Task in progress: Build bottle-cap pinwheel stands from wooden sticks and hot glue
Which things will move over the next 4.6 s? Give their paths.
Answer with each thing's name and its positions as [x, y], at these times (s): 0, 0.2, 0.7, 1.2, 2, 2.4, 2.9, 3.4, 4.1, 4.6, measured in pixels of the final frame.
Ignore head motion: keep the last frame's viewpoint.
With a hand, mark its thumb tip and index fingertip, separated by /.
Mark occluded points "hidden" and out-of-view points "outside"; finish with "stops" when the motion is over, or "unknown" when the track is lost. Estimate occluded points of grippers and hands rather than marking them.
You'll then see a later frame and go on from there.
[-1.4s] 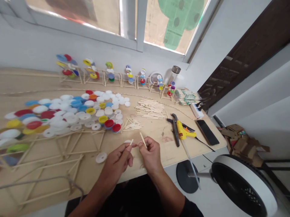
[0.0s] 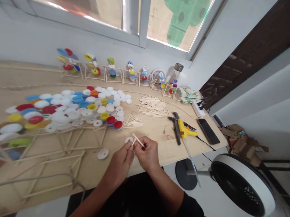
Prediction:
thin wooden stick: [133, 143] [135, 142] [136, 141] [133, 138] [134, 140] [125, 138] [114, 133] [125, 143] stops
thin wooden stick: [139, 140] [140, 139] [141, 139] [144, 138] [138, 139] [137, 139] [130, 145] [127, 158] [135, 145] [134, 146]
left hand: [136, 147]/[135, 154] [138, 146]/[136, 154] [139, 146]/[134, 156] [136, 142]/[134, 148] [136, 145]/[135, 150] [134, 141]/[134, 141] [128, 134]/[126, 138] [134, 144]/[131, 155] [138, 147]/[130, 158] [138, 147]/[133, 156]
right hand: [136, 145]/[134, 149] [136, 145]/[136, 149] [138, 145]/[138, 148] [138, 142]/[139, 146] [134, 145]/[135, 147] [132, 144]/[136, 147] [131, 161]/[135, 162] [140, 143]/[139, 144] [139, 143]/[136, 148] [139, 143]/[135, 147]

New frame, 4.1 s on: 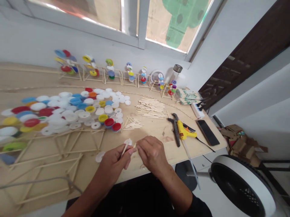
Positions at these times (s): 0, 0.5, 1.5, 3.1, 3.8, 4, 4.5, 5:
thin wooden stick: [125, 149] [123, 149] [126, 153] [117, 168] [111, 164] [113, 153] [116, 150] [118, 149]
thin wooden stick: [133, 148] [132, 149] [135, 151] [118, 188] [120, 166] [120, 157] [124, 151] [126, 150]
yellow hot glue gun: [182, 130] [182, 130] [182, 130] [183, 131] [195, 131] [167, 152] [145, 160] [145, 158]
left hand: [136, 150]/[128, 162] [137, 150]/[131, 159] [135, 155]/[131, 162] [130, 173]/[127, 171] [123, 167]/[123, 164] [122, 157]/[123, 156] [126, 151]/[125, 151] [129, 150]/[127, 151]
right hand: [137, 146]/[135, 152] [137, 147]/[133, 150] [143, 146]/[142, 150] [188, 137]/[185, 130] [189, 136]/[186, 132] [164, 157]/[161, 151] [143, 167]/[148, 170] [143, 164]/[149, 168]

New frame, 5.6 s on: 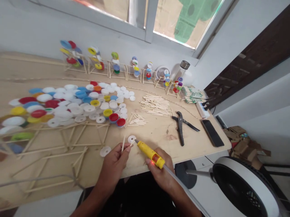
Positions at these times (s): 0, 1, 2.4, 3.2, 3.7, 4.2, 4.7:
thin wooden stick: [123, 144] [123, 144] hidden [131, 151] [122, 145] [122, 148] [122, 148]
thin wooden stick: [130, 146] [130, 147] [134, 151] [136, 156] [129, 145] stops
yellow hot glue gun: [151, 154] [151, 153] [156, 135] [159, 135] [160, 145] [156, 155] [156, 154]
left hand: [133, 147]/[131, 147] [132, 146]/[131, 146] [134, 154]/[134, 151] [139, 153]/[137, 157] [132, 146]/[128, 150] [133, 148]/[130, 150] [133, 148]/[130, 150]
right hand: [147, 160]/[153, 164] [148, 159]/[154, 163] [145, 140]/[148, 141] [148, 141]/[150, 143] [152, 149]/[155, 151] [149, 157]/[158, 163] [149, 155]/[159, 162]

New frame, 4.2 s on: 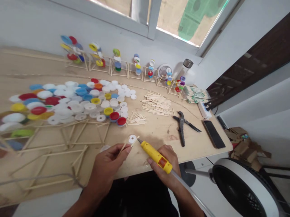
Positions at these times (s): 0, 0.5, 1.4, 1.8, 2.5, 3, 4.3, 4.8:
thin wooden stick: [122, 148] [122, 148] [122, 149] [122, 150] [122, 147] [125, 144] [127, 144] [129, 150]
thin wooden stick: [132, 145] [132, 146] [132, 146] [132, 146] [132, 145] [128, 151] [130, 150] [133, 155]
yellow hot glue gun: [156, 157] [156, 156] [157, 157] [156, 154] [157, 156] [185, 138] [190, 131] [189, 131]
left hand: [134, 148]/[130, 150] [134, 149]/[130, 151] [134, 149]/[130, 151] [133, 150]/[131, 150] [134, 148]/[128, 151] [134, 147]/[131, 150] [135, 148]/[131, 152] [137, 153]/[134, 157]
right hand: [150, 158]/[158, 164] [150, 157]/[159, 164] [151, 157]/[161, 164] [150, 155]/[160, 162] [151, 156]/[160, 163] [178, 139]/[179, 138] [193, 139]/[190, 132] [137, 152]/[135, 150]

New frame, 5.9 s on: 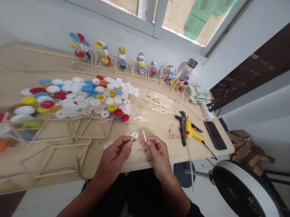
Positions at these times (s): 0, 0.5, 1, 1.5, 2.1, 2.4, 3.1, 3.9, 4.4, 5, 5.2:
thin wooden stick: [133, 139] [136, 138] [138, 139] [137, 139] [137, 139] [137, 139] [136, 138] [133, 144] stops
thin wooden stick: [146, 144] [146, 145] [145, 144] [143, 142] [143, 141] [143, 141] [141, 140] [143, 141] [144, 141] [145, 144] [145, 145]
left hand: [133, 142]/[135, 140] [137, 143]/[138, 142] [137, 144]/[138, 144] [137, 144]/[139, 144] [136, 144]/[138, 145] [136, 145]/[139, 145] [136, 142]/[138, 145] [128, 148]/[130, 142] [126, 158]/[128, 151] [127, 157]/[126, 160] [127, 157]/[126, 161]
right hand: [146, 141]/[144, 143] [146, 143]/[144, 145] [146, 142]/[142, 144] [145, 142]/[141, 145] [145, 144]/[141, 146] [144, 144]/[141, 147] [143, 143]/[139, 145] [144, 144]/[141, 147] [147, 144]/[146, 143] [150, 149]/[150, 154] [151, 150]/[151, 155]

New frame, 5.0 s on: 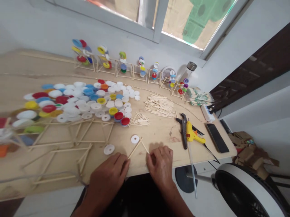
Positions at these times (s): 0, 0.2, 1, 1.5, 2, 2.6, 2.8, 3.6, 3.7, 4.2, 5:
thin wooden stick: [135, 149] [134, 149] [123, 151] [123, 152] [123, 150] [121, 145] [119, 145] [118, 145] [117, 146] [121, 140] [122, 139]
thin wooden stick: [145, 148] [146, 148] [138, 149] [138, 151] [136, 149] [136, 149] [132, 147] [130, 145] [129, 144] [128, 141] [128, 140]
white bottle cap with center hole: [135, 139] [135, 139] [135, 139] [135, 139] [135, 139] [135, 139] [133, 139] [124, 134] stops
left hand: [127, 161]/[127, 164] [127, 161]/[126, 165] [112, 165]/[112, 161] [110, 166]/[111, 161] [113, 164]/[114, 162] [109, 157]/[110, 162] [108, 157]/[108, 160] [107, 157]/[106, 159] [107, 157]/[106, 155] [117, 147]/[119, 146] [118, 146]/[120, 144]
right hand: [150, 153]/[151, 158] [151, 154]/[152, 159] [145, 157]/[145, 162] [147, 158]/[146, 157] [146, 147]/[143, 148] [142, 145]/[139, 146] [139, 143]/[137, 144] [137, 145]/[133, 144] [135, 145]/[132, 145] [132, 145]/[131, 144] [131, 144]/[132, 148]

